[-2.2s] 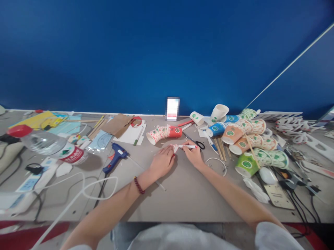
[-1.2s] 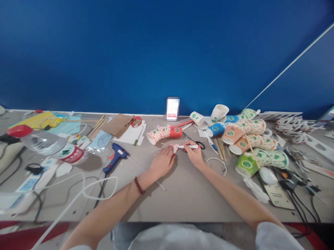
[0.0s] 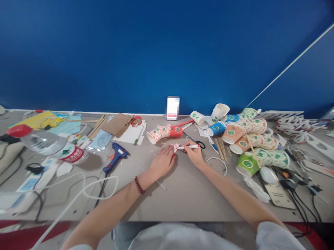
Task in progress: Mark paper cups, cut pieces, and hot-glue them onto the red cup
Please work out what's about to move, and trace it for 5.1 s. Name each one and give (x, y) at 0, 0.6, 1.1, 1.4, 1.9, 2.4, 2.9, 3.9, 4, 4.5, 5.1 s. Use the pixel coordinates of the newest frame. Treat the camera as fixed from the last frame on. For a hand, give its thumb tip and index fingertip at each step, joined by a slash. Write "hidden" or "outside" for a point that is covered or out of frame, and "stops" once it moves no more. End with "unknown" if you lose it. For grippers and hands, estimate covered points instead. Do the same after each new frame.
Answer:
white marker with red cap: (190, 147) (189, 148) (192, 145) (192, 145) (189, 145) (187, 145) (186, 146) (205, 142) (208, 140) (211, 175) (215, 162)
left hand: (174, 156)/(176, 151) (174, 156)/(176, 150) (173, 154)/(175, 153) (172, 153)/(174, 153) (171, 151)/(172, 150) (174, 153)/(174, 152) (174, 155)/(174, 154) (189, 183)/(196, 174) (189, 183)/(195, 175) (176, 162)/(179, 155) (172, 157)/(179, 152)
right hand: (185, 147)/(184, 149) (184, 150)/(183, 152) (187, 145)/(186, 145) (187, 143)/(187, 143) (184, 146)/(186, 146) (181, 147)/(182, 149) (181, 149)/(181, 149) (205, 133)/(203, 140) (208, 132)/(205, 138) (210, 178)/(204, 176) (213, 167)/(208, 162)

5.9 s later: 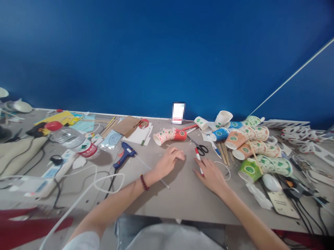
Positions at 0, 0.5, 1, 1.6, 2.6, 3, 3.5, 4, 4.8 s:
white marker with red cap: (199, 161) (198, 157) (196, 154) (197, 154) (197, 155) (198, 159) (199, 156) (202, 142) hidden
small triangular paper piece: (181, 157) (188, 153) (188, 153) (188, 153) (188, 153) (188, 153) (187, 152) (184, 152) (183, 152)
left hand: (174, 158)/(183, 157) (157, 160)/(158, 157) (126, 168)/(121, 160) (124, 169)/(121, 162) (128, 169)/(126, 163) (176, 174)/(178, 170) (186, 168)/(190, 158) (185, 168)/(187, 160) (182, 163)/(184, 158)
right hand: (196, 169)/(195, 160) (192, 166)/(193, 157) (186, 168)/(187, 157) (187, 168)/(186, 157) (189, 166)/(185, 158) (197, 160)/(195, 154) (200, 160)/(198, 154) (205, 145)/(203, 143) (193, 131)/(189, 131)

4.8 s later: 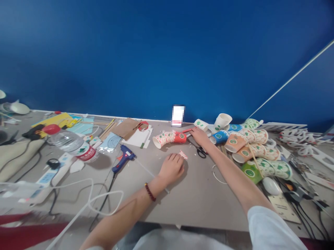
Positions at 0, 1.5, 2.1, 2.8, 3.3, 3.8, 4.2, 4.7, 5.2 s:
white marker with dark tip: (190, 134) (214, 165) (193, 147) (191, 148) (191, 148) (190, 148) (193, 148) (191, 148) (190, 149)
left hand: (182, 166)/(183, 161) (192, 179)/(190, 176) (186, 166)/(185, 163) stops
right hand: (193, 134)/(189, 134) (202, 158)/(199, 161) (183, 143)/(189, 149) (183, 146)/(187, 152) (184, 147)/(188, 151) (184, 147)/(188, 152) (185, 144)/(189, 151) (183, 146)/(187, 152) (183, 147)/(187, 152)

